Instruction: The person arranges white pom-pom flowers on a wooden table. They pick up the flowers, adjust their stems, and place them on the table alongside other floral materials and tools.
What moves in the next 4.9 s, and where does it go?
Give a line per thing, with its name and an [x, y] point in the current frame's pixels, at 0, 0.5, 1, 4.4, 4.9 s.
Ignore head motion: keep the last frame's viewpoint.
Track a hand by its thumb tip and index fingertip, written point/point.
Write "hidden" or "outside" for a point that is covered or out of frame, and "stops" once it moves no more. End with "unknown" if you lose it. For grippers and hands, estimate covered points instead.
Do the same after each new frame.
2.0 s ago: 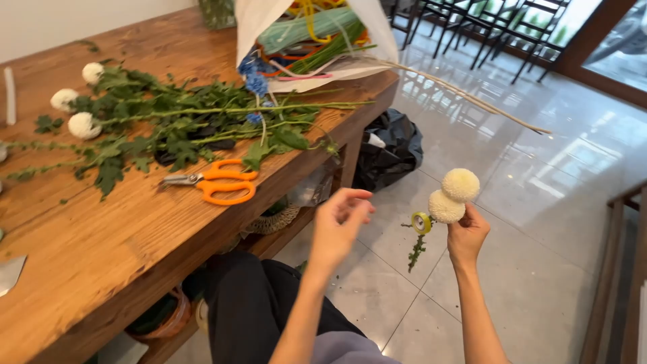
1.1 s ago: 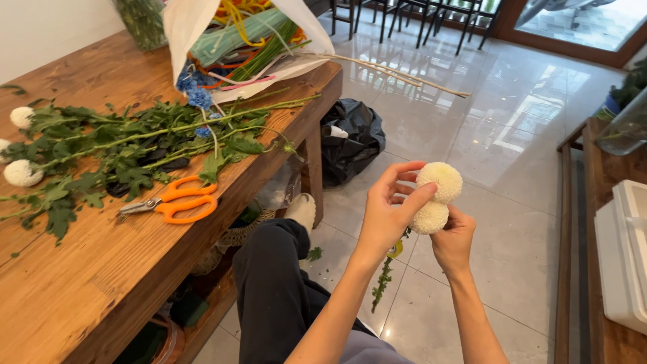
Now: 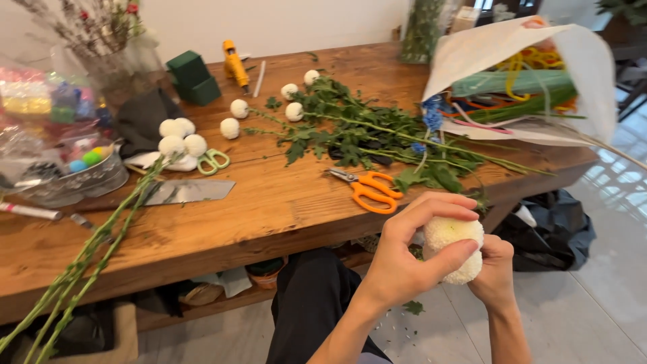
single white pom-pom flower: [454, 231] [399, 214] [403, 230] hidden hidden
single white pom-pom flower: [460, 267] [414, 251] [418, 262] hidden hidden
bunch of long-stemmed white pom-pom flowers: [177, 143] [177, 143] [177, 143] [191, 249] [198, 242]
left hand: [472, 242]/[475, 221] [404, 207]/[406, 187] [397, 218]/[407, 206] [201, 294]/[185, 272] [192, 290]/[203, 290]
right hand: [451, 249]/[462, 260] [405, 234]/[418, 246] [409, 243]/[422, 257] unknown

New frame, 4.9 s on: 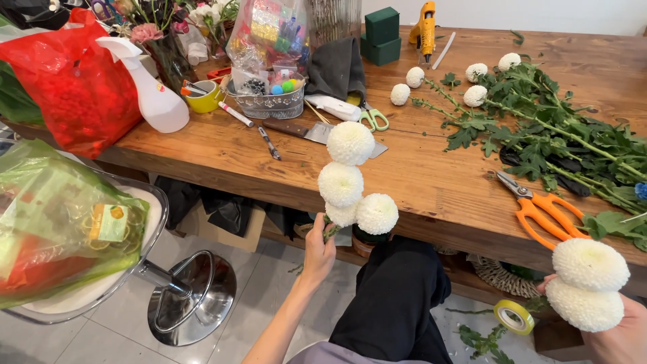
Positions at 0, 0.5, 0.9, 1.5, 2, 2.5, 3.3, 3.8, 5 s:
single white pom-pom flower: hidden hidden [598, 270] [602, 271] [600, 271] [601, 272] [597, 271] [597, 271] outside
single white pom-pom flower: hidden hidden [593, 309] [595, 312] [593, 312] [594, 312] [590, 311] [590, 311] [635, 355]
bunch of long-stemmed white pom-pom flowers: [349, 186] [358, 186] [356, 185] [367, 199] [382, 243] [381, 242] [381, 234] [380, 224] [358, 98]
yellow tape roll: hidden hidden [516, 317] [519, 319] [517, 319] [517, 318] [517, 318] [518, 318] [553, 333]
left hand: [328, 224]/[336, 228] [331, 225]/[336, 228] [328, 230]/[335, 224] [329, 233]/[337, 228] [324, 247]/[335, 235] [324, 247]/[335, 234] [325, 242]/[335, 231] [328, 239]/[337, 227] [331, 139]/[305, 126]

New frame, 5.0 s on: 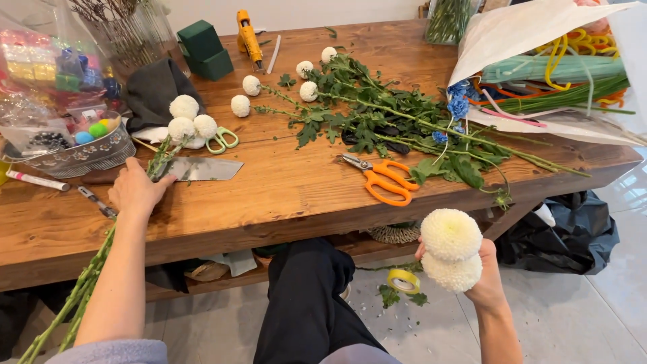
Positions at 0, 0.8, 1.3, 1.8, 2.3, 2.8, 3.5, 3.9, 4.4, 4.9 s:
single white pom-pom flower: [451, 234] [460, 215] [450, 207] [433, 220] [414, 219] [427, 212] [414, 215] [417, 214] [430, 208] [440, 211]
single white pom-pom flower: [452, 271] [448, 252] [454, 247] [448, 259] [445, 262] [433, 262] [436, 263] [432, 260] [447, 250] [445, 254]
yellow tape roll: [403, 281] [407, 266] [408, 276] [399, 287] [397, 282] [386, 279] [382, 245] [387, 248] [392, 253] [397, 263]
left hand: [176, 174]/[138, 169] [195, 185]/[144, 163] [262, 159]/[251, 149] [422, 243]/[426, 230] [404, 231]/[402, 218] [413, 235]/[408, 223] [409, 230]/[399, 234] [408, 233]/[394, 243] [414, 237]/[420, 232] [410, 242]/[421, 237]
right hand: [432, 258]/[428, 244] [440, 245]/[445, 233] [434, 246]/[431, 234] [425, 256]/[432, 258] [428, 262]/[429, 248] [421, 259]/[420, 247] [424, 258]/[426, 254] [422, 255]/[423, 249] [431, 248]/[441, 250] [427, 249]/[434, 245]

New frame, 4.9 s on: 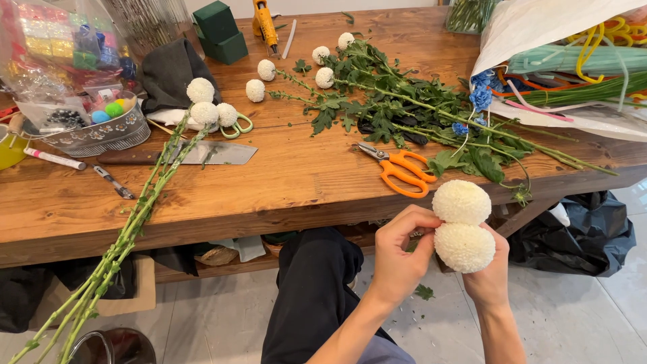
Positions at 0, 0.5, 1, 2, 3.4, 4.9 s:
single white pom-pom flower: [462, 202] [460, 202] [452, 193] [425, 192] [412, 204] [408, 216]
single white pom-pom flower: [464, 247] [465, 245] [462, 233] [444, 238] [424, 250] [418, 256]
yellow tape roll: [413, 254] [417, 265] [422, 277] [391, 275] [381, 273] [381, 263]
left hand: [431, 232]/[443, 228] [433, 231]/[440, 234] [449, 221]/[456, 217] [423, 219]/[430, 198] [407, 220]/[408, 184] [384, 207]/[404, 186]
right hand: [446, 241]/[453, 238] [445, 242]/[454, 235] [443, 235]/[448, 224] [435, 238]/[440, 251] [413, 247]/[415, 241] [409, 249]/[418, 256]

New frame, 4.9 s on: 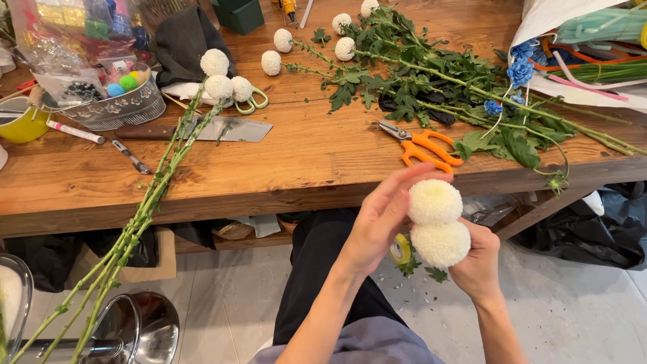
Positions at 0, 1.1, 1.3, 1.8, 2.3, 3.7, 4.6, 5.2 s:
single white pom-pom flower: [435, 201] [436, 192] [428, 198] [417, 206] [401, 196] [378, 122] [412, 149] [423, 172]
single white pom-pom flower: [441, 243] [440, 231] [437, 236] [431, 247] [421, 248] [466, 209] [436, 202] [444, 220]
yellow tape roll: [400, 249] [402, 238] [394, 243] [391, 259] [370, 262] [385, 241] [389, 228] [391, 249]
left hand: [410, 192]/[433, 169] [414, 221]/[421, 223] [386, 204]/[396, 193] [418, 219]/[419, 179] [408, 215]/[404, 176] [380, 155]/[394, 144] [407, 171]/[416, 156] [416, 189]/[429, 173]
right hand: [432, 235]/[441, 243] [430, 225]/[433, 213] [424, 231]/[426, 224] [422, 237]/[435, 248] [411, 244]/[411, 230] [443, 218]/[430, 216] [423, 208]/[429, 198] [430, 221]/[433, 214]

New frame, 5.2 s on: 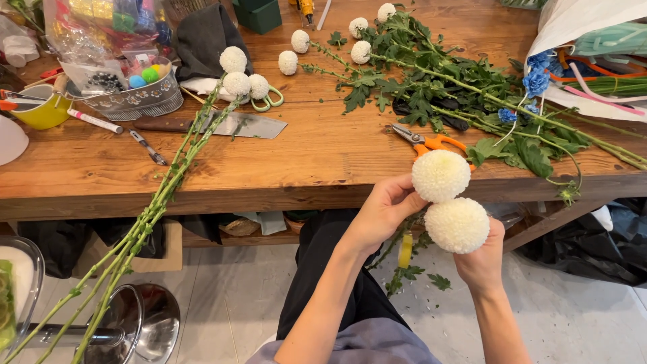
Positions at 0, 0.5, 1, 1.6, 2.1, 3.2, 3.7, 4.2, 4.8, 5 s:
single white pom-pom flower: [441, 175] [449, 176] [448, 172] [443, 180] [439, 194] [435, 194] [441, 196] [445, 198] [450, 185] [452, 179]
single white pom-pom flower: [457, 224] [446, 222] [451, 215] [441, 224] [433, 237] [441, 238] [446, 240] [451, 242] [454, 228] [459, 221]
left hand: [434, 191]/[447, 176] [438, 195]/[451, 181] [424, 184]/[426, 167] [440, 190]/[439, 153] [433, 202]/[438, 162] [426, 214]/[437, 198] [430, 219]/[442, 206] [438, 209]/[445, 207] [439, 209]/[455, 200] [423, 192]/[433, 176]
right hand: [443, 225]/[446, 218] [437, 222]/[437, 213] [436, 214]/[434, 208] [424, 219]/[431, 216] [421, 229]/[431, 221] [427, 231]/[432, 220] [433, 233]/[437, 223] [440, 234]/[443, 218] [440, 222]/[445, 209] [442, 218]/[443, 205]

